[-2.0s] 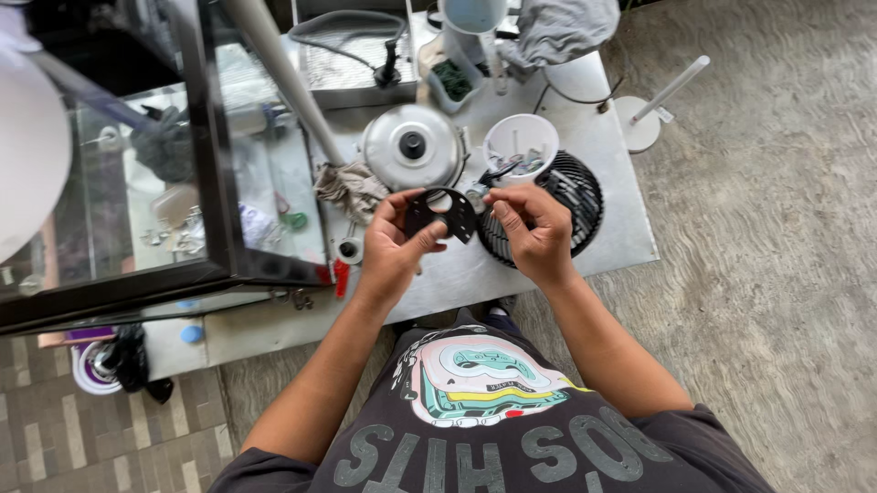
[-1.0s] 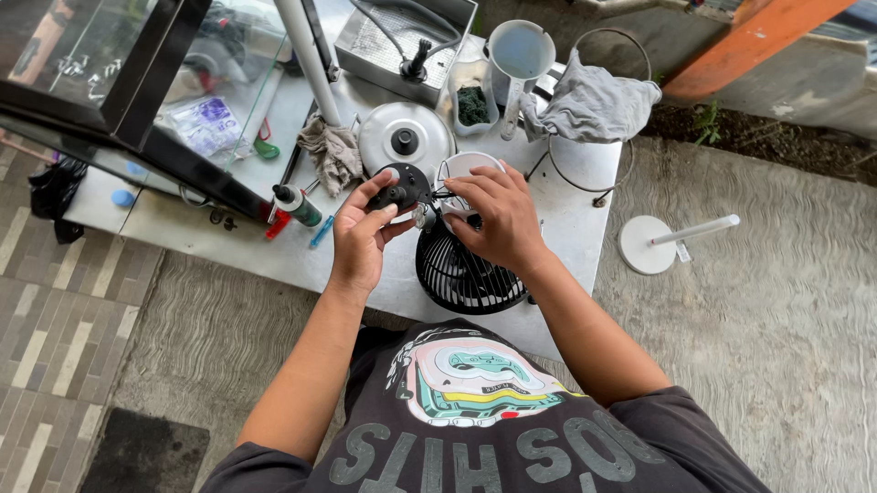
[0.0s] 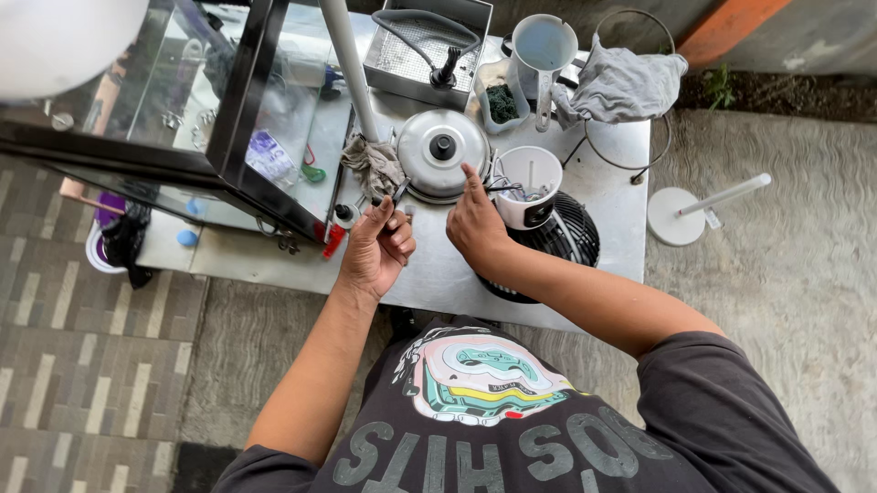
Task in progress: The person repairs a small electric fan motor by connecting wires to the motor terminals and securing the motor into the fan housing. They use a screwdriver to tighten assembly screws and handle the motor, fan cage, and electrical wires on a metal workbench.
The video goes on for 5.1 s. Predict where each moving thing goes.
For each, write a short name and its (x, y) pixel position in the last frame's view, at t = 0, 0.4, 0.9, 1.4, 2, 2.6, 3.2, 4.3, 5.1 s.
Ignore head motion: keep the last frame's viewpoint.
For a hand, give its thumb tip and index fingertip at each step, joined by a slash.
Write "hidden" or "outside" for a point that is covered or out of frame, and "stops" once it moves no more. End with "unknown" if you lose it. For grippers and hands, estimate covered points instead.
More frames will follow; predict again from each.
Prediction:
black round plastic mounting plate: (393, 200) (372, 192) (396, 174) (440, 177) (512, 193) (547, 211) (552, 219) (559, 223) (546, 217)
small silver motor: (479, 208) (478, 200) (476, 190) (524, 192) (576, 210) (586, 225) (592, 232) (599, 231) (608, 224)
left hand: (382, 197)/(383, 213) (352, 182)/(384, 198) (382, 162)/(411, 176) (427, 161)/(450, 180) (496, 178)/(524, 194) (534, 197)/(550, 203) (537, 209)/(556, 201) (549, 209)/(561, 215) (531, 203)/(556, 201)
right hand: (464, 220)/(475, 204) (454, 207)/(462, 209) (471, 208)/(478, 175) (509, 216)/(540, 177) (565, 235)/(592, 193) (576, 252)/(595, 222) (592, 258)/(601, 238) (592, 255)/(616, 229) (601, 248)/(624, 206)

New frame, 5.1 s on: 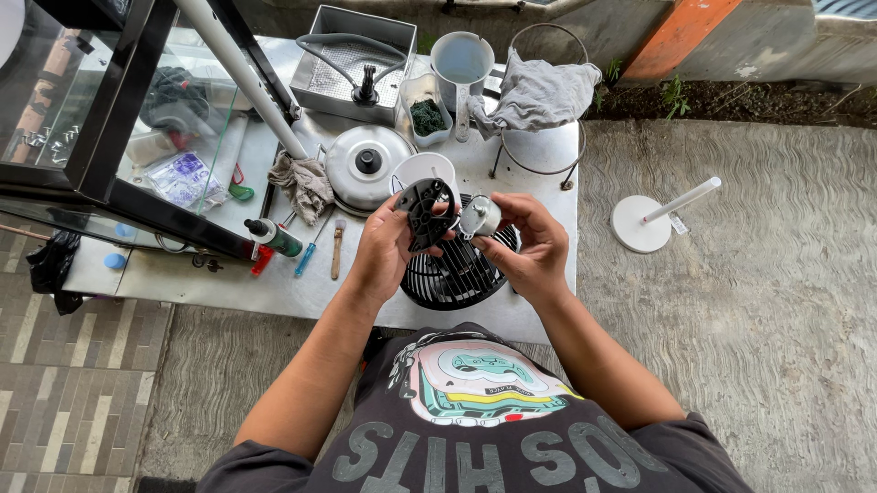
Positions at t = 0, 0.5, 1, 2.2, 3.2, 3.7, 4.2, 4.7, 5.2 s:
black round plastic mounting plate: (425, 214) (421, 205) (423, 207) (419, 206) (410, 206) (408, 208) (404, 208) (377, 206) (366, 218)
small silver motor: (480, 216) (459, 208) (438, 204) (427, 206) (413, 210) (409, 211) (406, 210) (370, 205) (362, 217)
left hand: (406, 201)/(435, 198) (404, 192)/(419, 192) (419, 209)/(428, 191) (422, 214)/(420, 187) (404, 217)/(402, 194) (405, 219)/(399, 192) (403, 220)/(404, 197) (368, 207)/(367, 190) (361, 222)/(364, 212)
right hand: (478, 241)/(493, 198) (463, 214)/(462, 191) (439, 208)/(446, 191) (425, 219)/(441, 188) (414, 234)/(430, 215) (410, 233)/(427, 216) (411, 231)/(428, 220) (410, 220)/(427, 167) (420, 234)/(441, 172)

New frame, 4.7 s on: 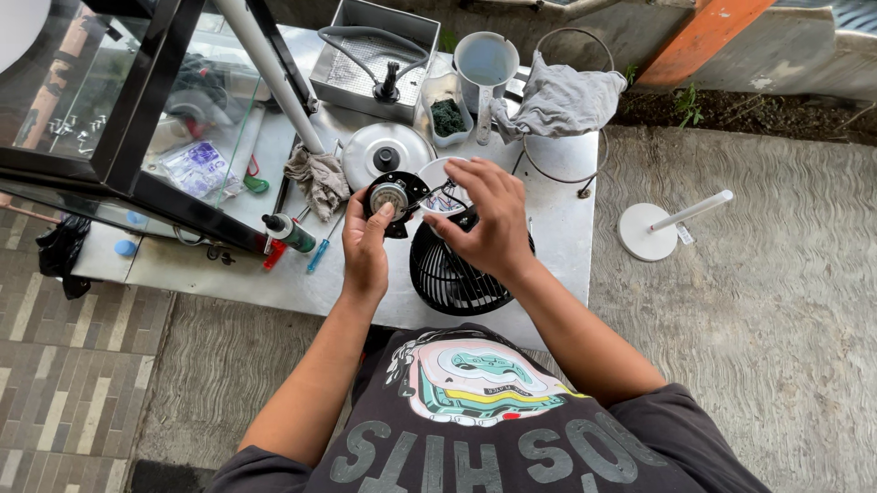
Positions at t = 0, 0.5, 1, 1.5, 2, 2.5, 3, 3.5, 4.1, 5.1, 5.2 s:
black round plastic mounting plate: (395, 203) (381, 214) (396, 214) (390, 203) (381, 200) (389, 224) (388, 227) (380, 224) (362, 224) (355, 222) (354, 221)
small silver motor: (388, 201) (376, 213) (393, 210) (386, 199) (378, 197) (386, 220) (384, 222) (375, 219) (354, 221) hidden hidden
fan head with black cage and white housing: (465, 246) (465, 246) (460, 229) (454, 216) (484, 178) (487, 185) (484, 206) (479, 202) stops
left hand: (386, 204)/(386, 186) (376, 218)/(378, 207) (392, 216)/(390, 204) (385, 204)/(386, 192) (379, 200)/(377, 190) (389, 223)/(385, 216) (385, 226)/(376, 211) (375, 226)/(367, 217) (362, 228)/(353, 210) (254, 263)/(252, 259) (232, 251)/(228, 247)
right hand: (429, 218)/(449, 166) (437, 233)/(462, 171) (439, 228)/(484, 166) (428, 220)/(478, 165) (439, 213)/(440, 143) (441, 206)/(426, 181) (431, 220)/(418, 192) (424, 235)/(410, 207) (425, 261)/(410, 248) (309, 203)/(299, 193) (292, 184)/(287, 175)

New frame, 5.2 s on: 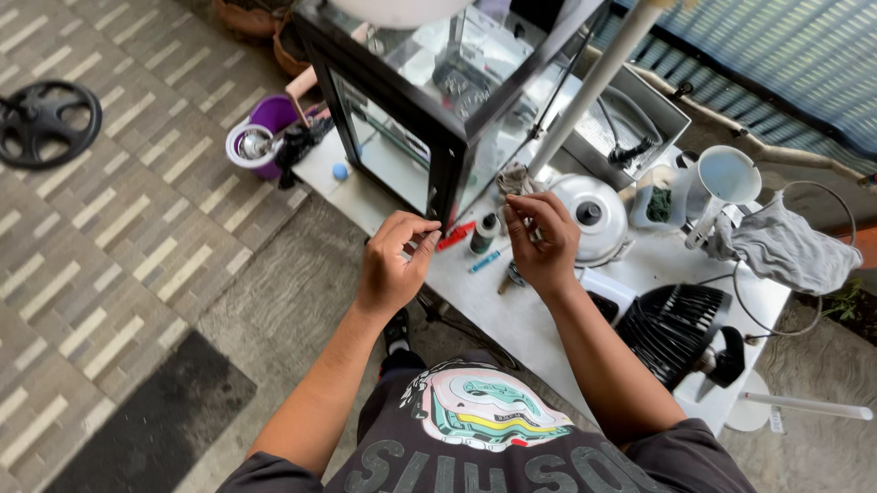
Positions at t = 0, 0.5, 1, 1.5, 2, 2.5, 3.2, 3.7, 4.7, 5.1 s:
screwdriver with dark blue handle: (647, 366) (647, 366) (647, 366) (647, 366) (647, 366) (647, 366) (647, 366) (660, 366) (616, 322) (596, 312)
small metal screw: hidden hidden hidden hidden (464, 137) (518, 237) hidden hidden (554, 271) (530, 267)
left hand: (436, 232)/(434, 227) (421, 121)/(438, 108) (422, 129)/(442, 115) (436, 125)/(443, 112) (452, 143)/(455, 116) (494, 235)/(519, 222) (610, 340)/(619, 335) (616, 343)/(612, 337) (546, 267)/(552, 266) (526, 261)/(530, 263)
right hand: (508, 207)/(511, 199) (478, 137)/(479, 125) (455, 136)/(456, 134) (458, 136)/(457, 134) (469, 151)/(468, 150) (523, 247)/(518, 245) (671, 374)/(675, 366) (656, 378)/(657, 372) (608, 340)/(612, 331) (587, 336)/(596, 327)

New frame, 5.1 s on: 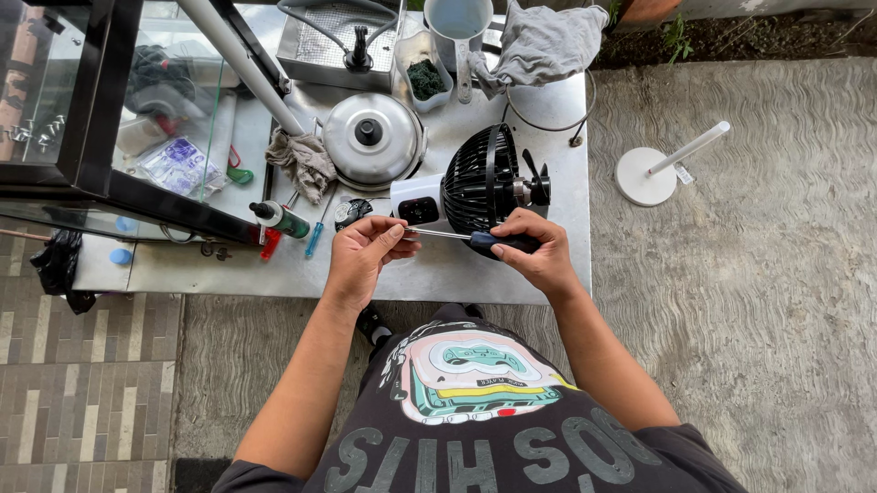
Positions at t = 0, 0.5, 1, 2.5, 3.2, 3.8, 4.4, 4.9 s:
black round plastic mounting plate: (352, 212) (352, 212) (352, 212) (366, 207) (363, 201) (360, 173) (378, 184) (345, 186)
small silver motor: (345, 211) (345, 211) (345, 211) (365, 205) (366, 207) (364, 181) (383, 192) (350, 193)
screwdriver with dark blue handle: (474, 238) (463, 238) (454, 232) (390, 196) (389, 195) (386, 183) (425, 187) (393, 186)
small metal screw: (407, 229) (393, 237) (373, 230) (344, 167) (345, 167) (346, 154) (373, 168) (337, 170)
left hand: (398, 227)/(405, 225) (390, 238)/(394, 234) (384, 241)/(383, 217) (363, 203)/(352, 183) (366, 205)/(347, 199) (366, 175)/(352, 168) (390, 188)/(372, 182) (361, 185)/(337, 184)
right hand: (494, 250)/(496, 236) (487, 240)/(491, 220) (487, 233)/(479, 221) (416, 213)/(422, 205) (415, 212)/(421, 204) (404, 205)/(415, 190) (441, 204)/(449, 186) (417, 208)/(397, 191)

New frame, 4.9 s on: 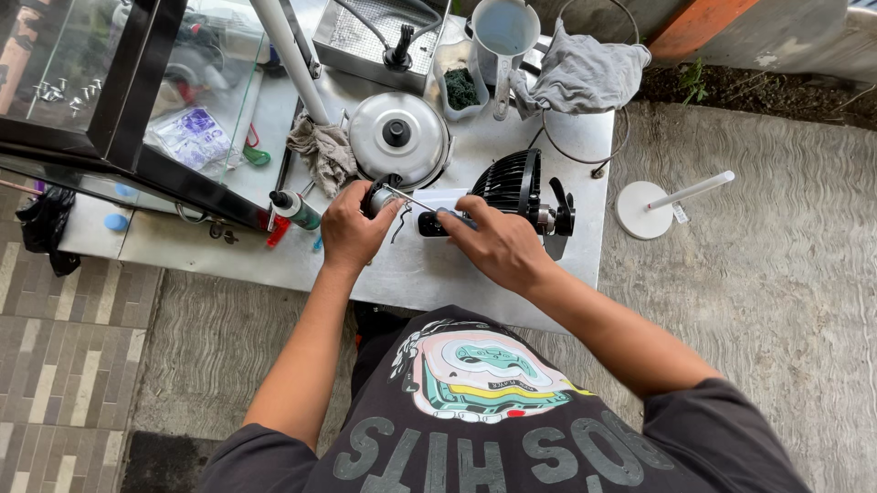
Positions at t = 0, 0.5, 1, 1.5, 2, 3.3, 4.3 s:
black round plastic mounting plate: (381, 194) (367, 188) (370, 175) (372, 167) stops
small silver motor: (384, 201) (368, 195) (369, 182) (370, 174) stops
screwdriver with dark blue handle: (443, 214) (425, 210) (420, 213) (409, 202) (420, 203) (412, 191) (411, 209)
small metal screw: (386, 186) (373, 182) (377, 171) (371, 163) (377, 161) hidden hidden
left hand: (401, 200)/(377, 195) (386, 199)/(362, 186) (385, 191)/(366, 175) (387, 183)/(369, 167) stops
right hand: (459, 235)/(443, 217) (439, 217)/(434, 217) (427, 235)/(434, 213) (421, 225)/(406, 210) (428, 217)/(424, 206) (426, 214)/(411, 192) (406, 228)/(415, 208)

